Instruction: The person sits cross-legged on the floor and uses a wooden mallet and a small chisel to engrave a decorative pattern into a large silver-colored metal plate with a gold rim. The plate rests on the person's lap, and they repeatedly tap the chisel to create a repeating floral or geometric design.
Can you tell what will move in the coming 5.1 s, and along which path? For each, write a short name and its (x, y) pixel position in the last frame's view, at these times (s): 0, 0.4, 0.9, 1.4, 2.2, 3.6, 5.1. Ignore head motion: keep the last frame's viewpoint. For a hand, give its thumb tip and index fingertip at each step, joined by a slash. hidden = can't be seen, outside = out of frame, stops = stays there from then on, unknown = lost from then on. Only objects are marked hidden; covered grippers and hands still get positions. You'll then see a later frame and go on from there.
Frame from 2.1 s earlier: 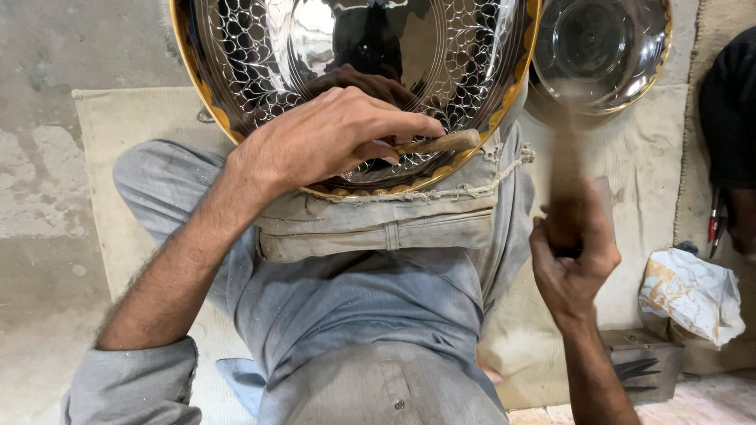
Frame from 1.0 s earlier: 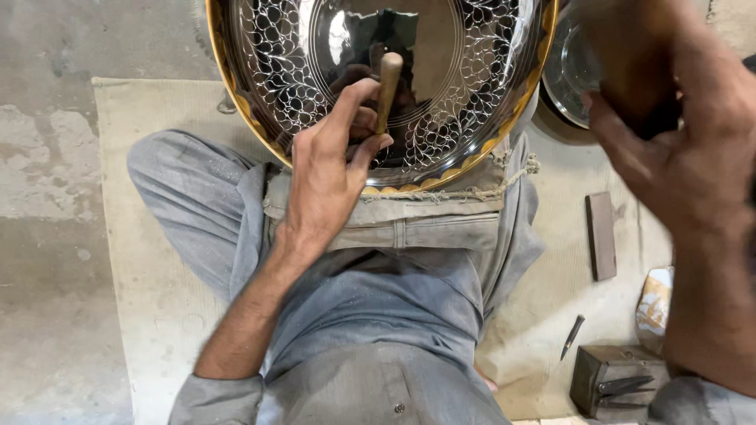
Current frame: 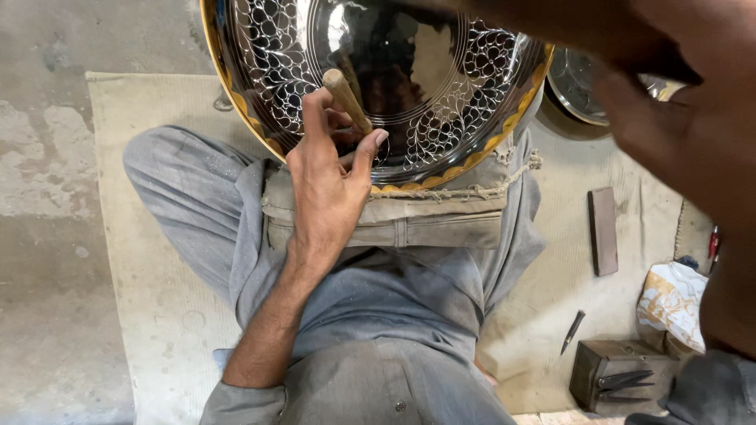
small wooden-handled chisel: (350, 104) (354, 100) (389, 92) (426, 107) (441, 130) (451, 144) (350, 94)
flat wooden mallet: (555, 24) (468, 29) (513, 43) (548, 77) (625, 134) (653, 158) (536, 30)
left hand: (381, 130)/(343, 95) (386, 133)/(350, 93) (395, 137)/(383, 80) (405, 151)/(419, 89) (410, 162)/(442, 106) (412, 148)/(458, 124) (380, 124)/(348, 88)
right hand: (593, 80)/(556, 20) (609, 53)/(559, 0) (625, 102)/(608, 30) (605, 153)/(620, 91) (565, 200)/(603, 163) (544, 203)/(586, 184) (617, 67)/outside

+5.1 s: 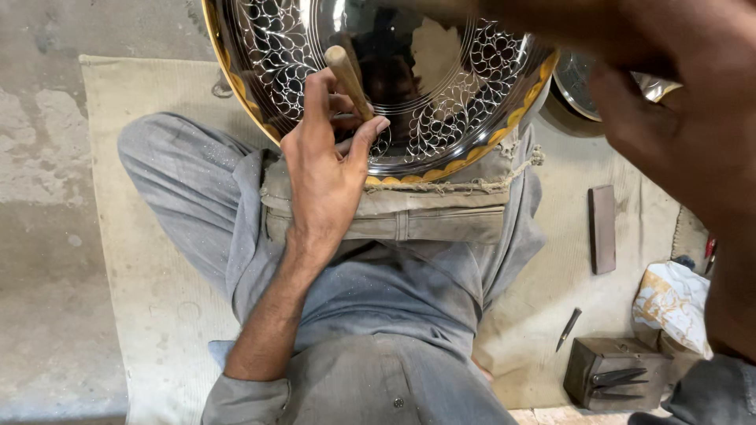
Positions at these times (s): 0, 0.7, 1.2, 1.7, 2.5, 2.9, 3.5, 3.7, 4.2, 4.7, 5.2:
small wooden-handled chisel: (351, 85) (351, 86) (370, 79) (403, 78) (428, 84) (433, 77) (456, 125) (458, 120) (429, 75) (372, 67) (349, 84)
flat wooden mallet: (543, 21) (573, 25) (528, 21) (634, 51) (636, 88) (578, 96) (573, 167) (645, 151) (623, 74) (663, 16) (540, 10)
left hand: (381, 116)/(349, 78) (385, 112)/(348, 78) (394, 118)/(366, 62) (402, 124)/(394, 67) (408, 131)/(418, 70) (409, 119)/(429, 62) (413, 132)/(463, 104) (408, 126)/(455, 101) (403, 114)/(418, 54) (385, 105)/(362, 58) (386, 112)/(352, 85)
right hand: (624, 61)/outside (616, 64)/(578, 8) (627, 61)/outside (618, 85)/(646, 14) (590, 156)/(607, 88) (601, 170)/(630, 110) (570, 188)/(604, 156) (560, 184)/(588, 147) (600, 119)/(605, 70) (633, 47)/outside (614, 35)/outside

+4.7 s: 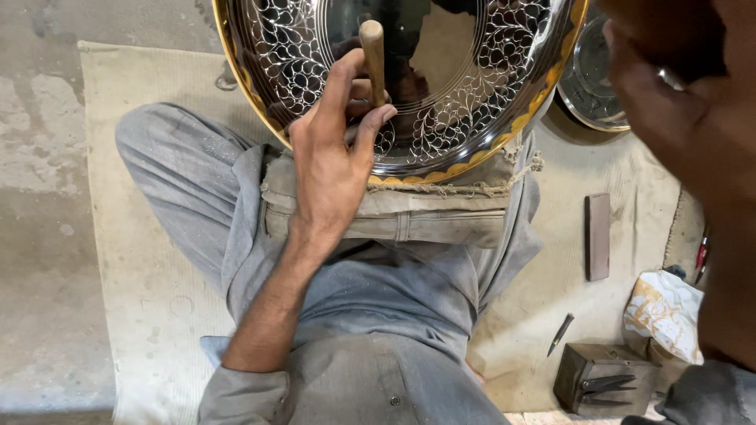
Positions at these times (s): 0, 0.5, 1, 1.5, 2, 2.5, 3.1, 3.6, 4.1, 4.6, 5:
small wooden-handled chisel: (376, 66) (351, 83) (352, 80) (355, 78) (380, 68) (393, 68) (407, 79) (425, 78) (446, 132) (450, 139) (454, 127)
flat wooden mallet: (667, 29) (546, 17) (464, 25) (498, 17) (538, 14) (513, 30) (530, 41) (602, 133) (538, 189) (505, 214) (526, 242)
left hand: (387, 105)/(366, 57) (388, 113)/(355, 83) (390, 106)/(356, 79) (390, 106)/(357, 79) (398, 111)/(379, 57) (393, 109)/(387, 53) (396, 119)/(397, 66) (399, 119)/(422, 64) (402, 138)/(451, 115) (405, 132)/(449, 121) (401, 126)/(459, 104)
right hand: (636, 59)/outside (619, 46)/outside (639, 62)/outside (633, 55)/outside (633, 51)/outside (645, 60)/(604, 8) (639, 98)/(611, 33) (552, 223)/(622, 176) (479, 271)/(526, 236) (467, 283)/(507, 255) (474, 279)/(513, 259)

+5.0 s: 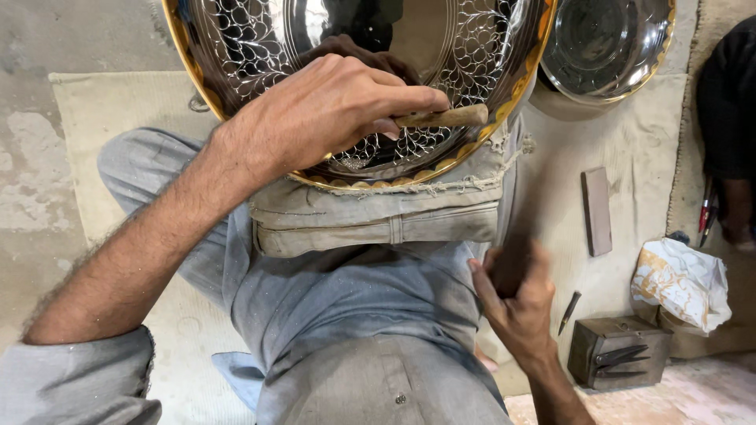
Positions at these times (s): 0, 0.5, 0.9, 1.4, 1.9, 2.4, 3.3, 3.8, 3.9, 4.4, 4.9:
small wooden-handled chisel: (441, 118) (441, 147) (445, 121) (444, 135) (439, 118) (401, 60) (330, 65) (328, 76) (326, 73) (338, 64) (353, 54)
flat wooden mallet: (526, 224) (493, 222) (516, 235) (572, 250) (507, 198) (663, 85) (484, 1) (404, 3) outside outside outside
left hand: (387, 123)/(443, 94) (396, 124)/(452, 122) (399, 120)/(452, 95) (396, 120)/(454, 109) (386, 115)/(434, 96) (386, 99)/(397, 42) (365, 90)/(328, 61) (368, 93)/(330, 69) (368, 94)/(331, 73) (374, 95)/(329, 51) (379, 97)/(350, 45)
right hand: (478, 266)/(514, 243) (460, 287)/(488, 267) (453, 295)/(487, 274) (460, 288)/(502, 266) (482, 272)/(526, 241) (586, 171)/(672, 115) (638, 49)/outside (596, 12)/outside (586, 11)/outside (587, 15)/outside (596, 40)/outside

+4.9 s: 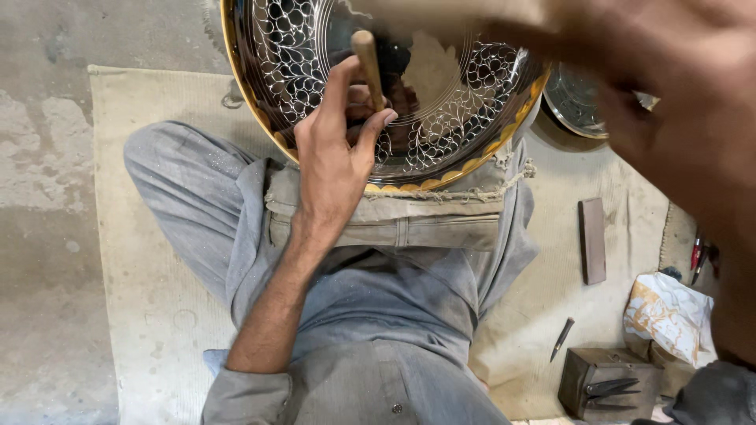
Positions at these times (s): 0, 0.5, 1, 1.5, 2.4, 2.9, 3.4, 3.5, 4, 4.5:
small wooden-handled chisel: (371, 72) (400, 75) (398, 71) (264, 92) (381, 98) (320, 60) (428, 108) (451, 126) (466, 168) (464, 181)
flat wooden mallet: (508, 18) (535, 50) (555, 53) (548, 77) (515, 138) (511, 206) (590, 155) (587, 166) (551, 189) (576, 231)
large engraved silver plate with gold rim: (387, 45) (387, 45) (387, 45) (388, 44) (376, 42) (379, 42) (367, 34) stops
left hand: (391, 114)/(368, 64) (386, 114)/(397, 57) (388, 115)/(392, 57) (299, 135)/(257, 73) (388, 141)/(382, 80) (345, 114)/(320, 40) (421, 154)/(433, 86) (434, 162)/(460, 100) (434, 179)/(478, 154) (426, 183)/(473, 165)
right hand: (597, 77)/(572, 20) (618, 123)/(611, 35) (589, 124)/(598, 38) (513, 154)/(540, 131) (509, 199)/(543, 153) (526, 243)/(514, 182) (550, 240)/(605, 197) (545, 250)/(584, 221) (529, 255)/(578, 214) (546, 262)/(597, 225)

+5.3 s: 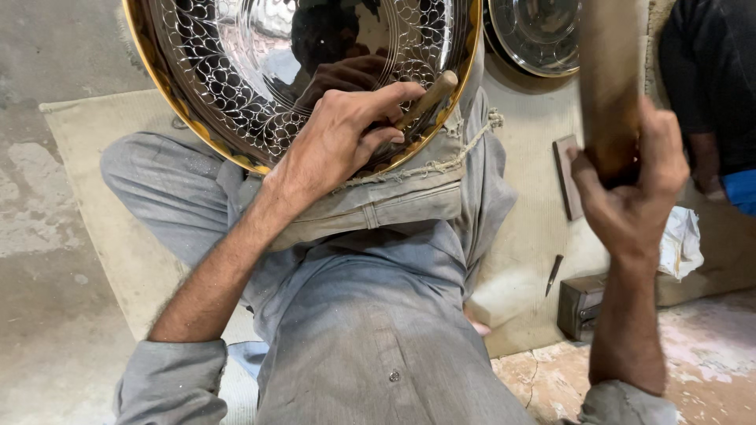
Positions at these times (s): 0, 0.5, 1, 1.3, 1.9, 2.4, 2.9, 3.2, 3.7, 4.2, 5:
small wooden-handled chisel: (425, 103) (393, 85) (366, 83) (368, 84) (407, 87) (427, 101) (435, 109) (444, 120) (444, 148) (448, 147) (437, 118)
flat wooden mallet: (611, 89) (536, 93) (578, 23) (574, 15) (526, 67) (531, 117) (601, 120) (587, 164) (525, 182) (550, 176) (591, 140)
left hand: (402, 137)/(421, 83) (395, 117)/(392, 75) (387, 119)/(362, 71) (388, 122)/(362, 71) (401, 131)/(402, 74) (405, 136)/(424, 79) (413, 140)/(439, 90) (412, 148)/(444, 98) (403, 159)/(444, 133) (408, 155)/(452, 130) (400, 139)/(435, 95)
right hand: (573, 146)/(619, 101) (579, 149)/(580, 86) (602, 61)/(586, 7) (573, 46)/(563, 3) (582, 117)/(576, 48) (571, 179)/(580, 126) (582, 172)/(614, 124) (572, 180)/(609, 140) (540, 210)/(554, 190) (536, 209)/(571, 180) (545, 184)/(566, 143)

